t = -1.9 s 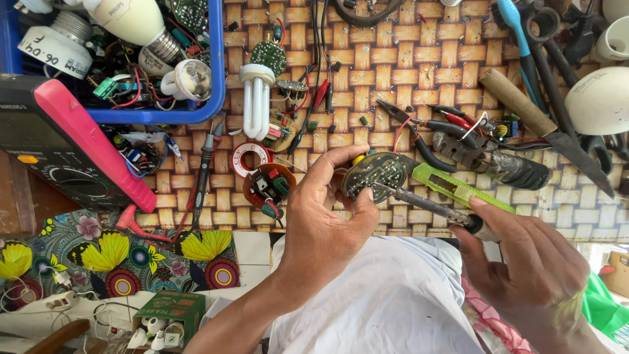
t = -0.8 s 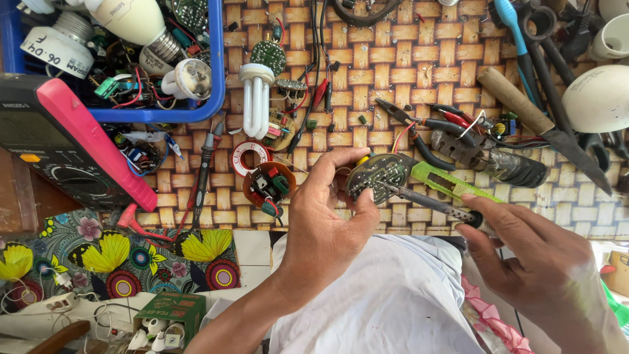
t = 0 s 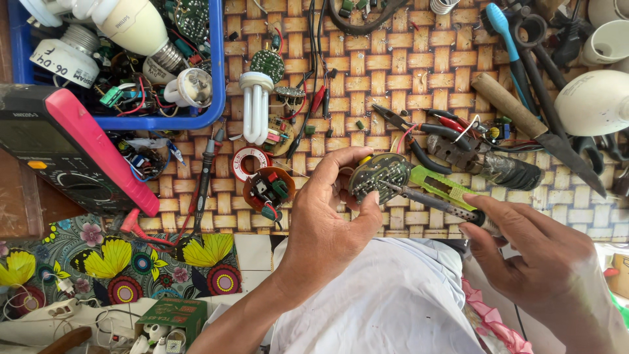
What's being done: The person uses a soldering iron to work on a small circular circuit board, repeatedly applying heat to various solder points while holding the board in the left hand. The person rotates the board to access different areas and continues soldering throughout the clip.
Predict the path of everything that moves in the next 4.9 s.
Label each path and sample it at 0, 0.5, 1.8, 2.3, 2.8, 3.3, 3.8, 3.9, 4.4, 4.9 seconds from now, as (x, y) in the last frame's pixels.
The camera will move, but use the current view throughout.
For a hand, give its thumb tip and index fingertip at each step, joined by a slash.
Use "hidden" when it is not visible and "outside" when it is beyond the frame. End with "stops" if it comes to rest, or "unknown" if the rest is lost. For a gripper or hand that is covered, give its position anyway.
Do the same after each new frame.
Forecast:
round green circuit board: (379, 178) (382, 178) (385, 181) (386, 182) (385, 180) (385, 180) (382, 179) (381, 179) (383, 176) (394, 174)
right hand: (469, 228)/(472, 202) (473, 224)/(475, 200) (471, 234)/(469, 206) (472, 231)/(474, 205) (469, 232)/(476, 209) (468, 230)/(472, 205) (463, 234)/(470, 206) (462, 234)/(470, 207) (463, 235)/(469, 201) (475, 240)/(482, 201)

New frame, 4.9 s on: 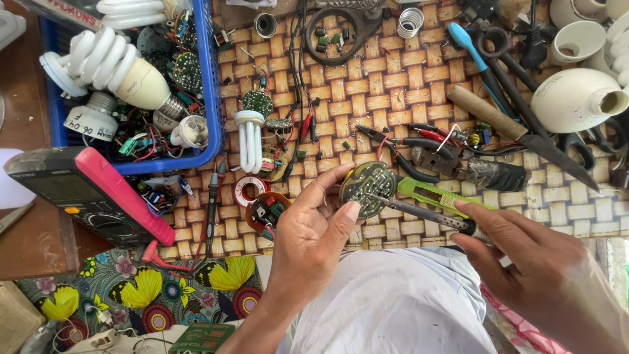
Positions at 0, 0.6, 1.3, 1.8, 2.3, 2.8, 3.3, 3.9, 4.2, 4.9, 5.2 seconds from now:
round green circuit board: (370, 189) (370, 193) (369, 195) (371, 196) (374, 198) (374, 196) (370, 193) (373, 195) (374, 197) (372, 203) (374, 204)
soldering iron: (455, 223) (464, 229) (462, 233) (462, 232) (465, 233) (465, 233) (465, 227) (463, 227) (465, 228) (464, 233) (466, 235)
left hand: (354, 207)/(353, 168) (354, 212)/(350, 170) (354, 216)/(350, 173) (356, 221)/(348, 174) (358, 222)/(352, 178) (361, 222)/(349, 174) (358, 219)/(347, 172) (359, 220)/(351, 174) (360, 220)/(351, 176) (357, 220)/(353, 181) (357, 220)/(355, 181)
right hand: (460, 244)/(461, 205) (465, 244)/(467, 210) (464, 249)/(466, 211) (464, 251)/(464, 217) (467, 249)/(469, 219) (466, 247)/(466, 216) (469, 239)/(470, 211) (465, 244)/(464, 209) (466, 244)/(467, 212) (467, 244)/(469, 218) (466, 244)/(471, 217)

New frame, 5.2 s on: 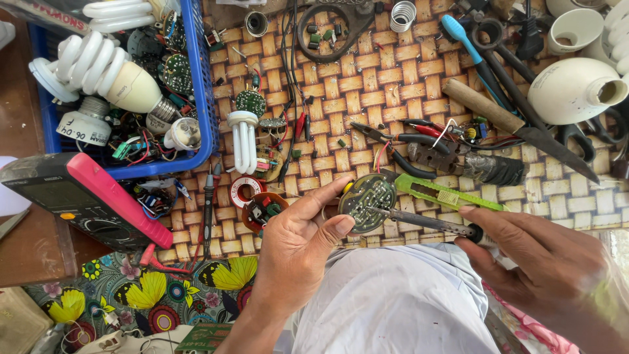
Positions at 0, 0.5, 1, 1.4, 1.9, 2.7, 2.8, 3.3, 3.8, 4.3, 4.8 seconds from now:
round green circuit board: (368, 203) (371, 202) (371, 200) (372, 201) (369, 201) (367, 210) (366, 212) (366, 217) (356, 229) (357, 218) (362, 228)
soldering iron: (462, 231) (467, 230) (466, 229) (466, 230) (479, 230) (477, 224) (477, 225) (484, 226) (484, 235) (484, 231) (477, 235)
left hand: (351, 220)/(349, 179) (354, 221)/(350, 178) (355, 224)/(350, 178) (357, 224)/(352, 177) (354, 221)/(353, 176) (350, 229)/(350, 188) (349, 229)/(351, 187) (343, 223)/(351, 191) (333, 217)/(349, 198) (366, 243)/(351, 191) (363, 248)/(358, 199)
right hand: (463, 240)/(467, 213) (469, 241)/(471, 214) (466, 241)/(468, 212) (466, 245)/(469, 214) (477, 244)/(482, 215) (480, 238)/(480, 211) (479, 239)/(479, 212) (483, 239)/(485, 210) (481, 247)/(486, 215) (484, 244)/(486, 215) (478, 246)/(481, 215)

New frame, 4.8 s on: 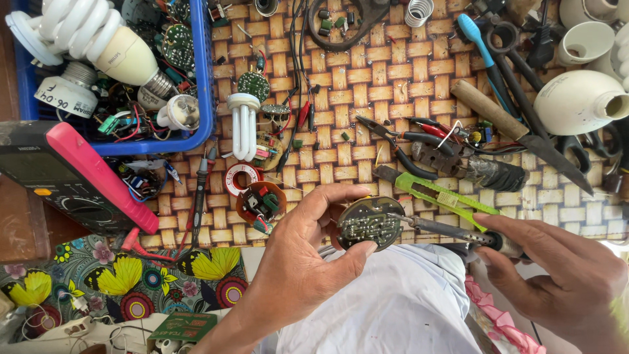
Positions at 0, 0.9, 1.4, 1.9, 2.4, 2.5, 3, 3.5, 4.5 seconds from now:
round green circuit board: (370, 224) (376, 232) (371, 214) (368, 210) (371, 212) (371, 211) (368, 206) (355, 197) (353, 199)
soldering iron: (481, 238) (497, 237) (487, 222) (484, 217) (485, 217) (486, 217) (502, 217) (472, 240) (465, 234)
left hand: (371, 245)/(367, 195) (374, 255)/(372, 207) (370, 242)/(364, 190) (364, 233)/(357, 186) (363, 228)/(355, 187) (360, 222)/(356, 187) (351, 212)/(349, 182) (348, 219)/(326, 184) (343, 224)/(317, 200)
right hand: (481, 249)/(486, 219) (500, 250)/(498, 217) (484, 247)/(488, 195) (490, 236)/(488, 187) (495, 236)/(489, 185) (495, 236)/(490, 185) (496, 255)/(505, 184) (474, 262)/(482, 215) (464, 251)/(474, 211)

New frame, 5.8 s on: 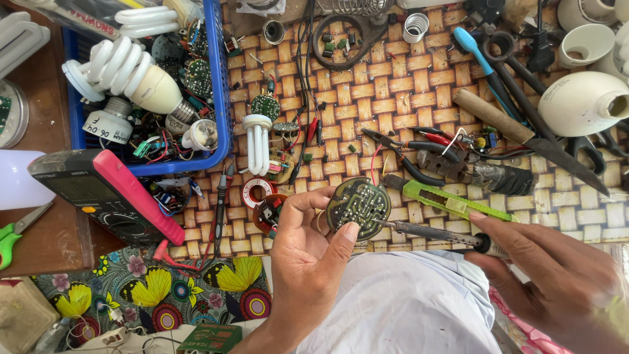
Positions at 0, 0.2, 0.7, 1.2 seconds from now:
soldering iron: (469, 240) (467, 239) (466, 238) (482, 229)
left hand: (351, 231)/(327, 208) (352, 232)/(326, 208) (349, 229)/(326, 206) (347, 223)/(330, 188)
right hand: (473, 259)/(478, 216) (471, 258)/(475, 213) (468, 257)/(473, 215) (486, 245)/(490, 213)

